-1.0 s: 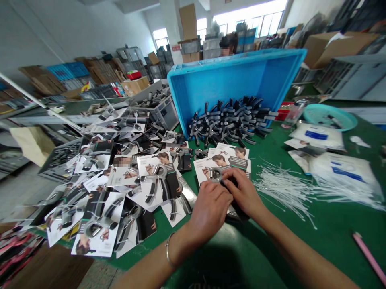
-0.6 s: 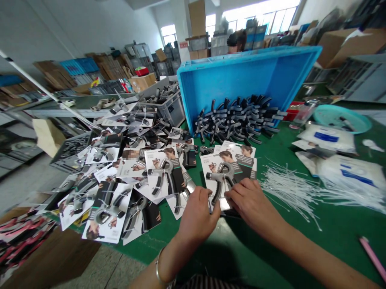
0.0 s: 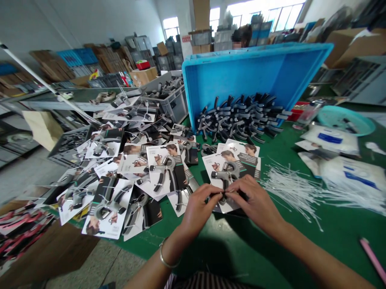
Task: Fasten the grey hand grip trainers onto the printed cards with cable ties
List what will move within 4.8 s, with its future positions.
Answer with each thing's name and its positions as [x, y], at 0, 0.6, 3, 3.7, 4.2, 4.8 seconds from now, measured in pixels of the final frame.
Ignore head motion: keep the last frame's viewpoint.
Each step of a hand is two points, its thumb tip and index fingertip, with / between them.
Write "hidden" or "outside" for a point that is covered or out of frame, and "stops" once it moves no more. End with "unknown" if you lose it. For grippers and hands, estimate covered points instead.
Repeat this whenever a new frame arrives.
printed product card: [226, 180] [225, 180] [105, 153] [105, 142] stops
grey hand grip trainer: [227, 177] [228, 177] [104, 147] [107, 145] stops
printed product card: hidden hidden [236, 168] [233, 170] [230, 180] [215, 174]
white cable tie: [223, 193] [231, 194] hidden hidden hidden hidden
white cable tie: hidden hidden hidden hidden [298, 191] [279, 150]
left hand: [221, 196]/[225, 193] [226, 197]/[230, 195] [117, 151]/[112, 149] [214, 169]/[212, 165] [213, 185]/[208, 182] [196, 184]/[193, 183]
right hand: [228, 193]/[228, 194] [238, 196]/[241, 201] [265, 207]/[261, 205] [272, 196]/[274, 200] [290, 185]/[283, 182] [266, 156]/[263, 156]

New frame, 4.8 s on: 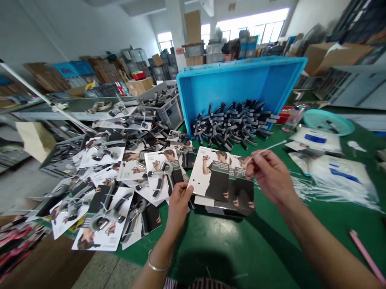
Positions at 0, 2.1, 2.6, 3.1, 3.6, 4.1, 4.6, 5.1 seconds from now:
printed product card: [211, 175] [201, 194] [205, 192] [210, 191] [216, 189] [224, 188] [208, 190] [205, 190]
white cable tie: [265, 149] [197, 182] [195, 188] [194, 185] hidden hidden hidden hidden
white cable tie: hidden hidden hidden hidden [258, 169] [265, 161] [214, 160] [200, 169]
right hand: [255, 155]/[253, 156] [199, 185]/[199, 185] [202, 185]/[195, 190] [195, 185]/[197, 187] [257, 172]/[253, 170] [270, 167]/[270, 167] [213, 158]/[212, 158] [203, 167]/[199, 165]

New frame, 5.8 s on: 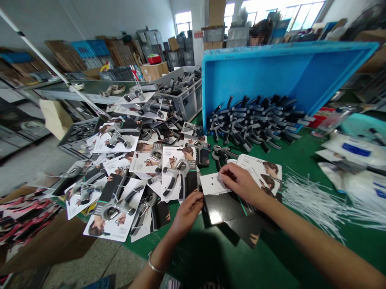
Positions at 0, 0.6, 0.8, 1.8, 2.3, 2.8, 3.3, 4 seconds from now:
printed product card: [224, 197] [225, 193] [226, 192] [229, 197] [242, 180] [261, 194] [264, 198] [264, 198]
grey hand grip trainer: hidden hidden hidden hidden hidden hidden [278, 131] [265, 196]
white cable tie: hidden hidden hidden hidden [256, 174] [263, 180] [271, 187] hidden
white cable tie: [220, 175] [220, 176] [220, 175] [230, 186] [235, 191] [260, 209] [267, 216] hidden
left hand: [203, 201]/[208, 199] [214, 185]/[217, 178] [214, 185]/[216, 177] [212, 174]/[212, 170] [225, 191]/[220, 179] [239, 203]/[229, 188] [219, 184]/[216, 175] [244, 195]/[251, 186]
right hand: [222, 176]/[221, 177] [225, 173]/[223, 173] [225, 173]/[221, 176] [225, 177]/[221, 177] [275, 186]/[266, 176] [245, 139]/[249, 142] [276, 145]/[275, 144] [291, 196]/[279, 186]

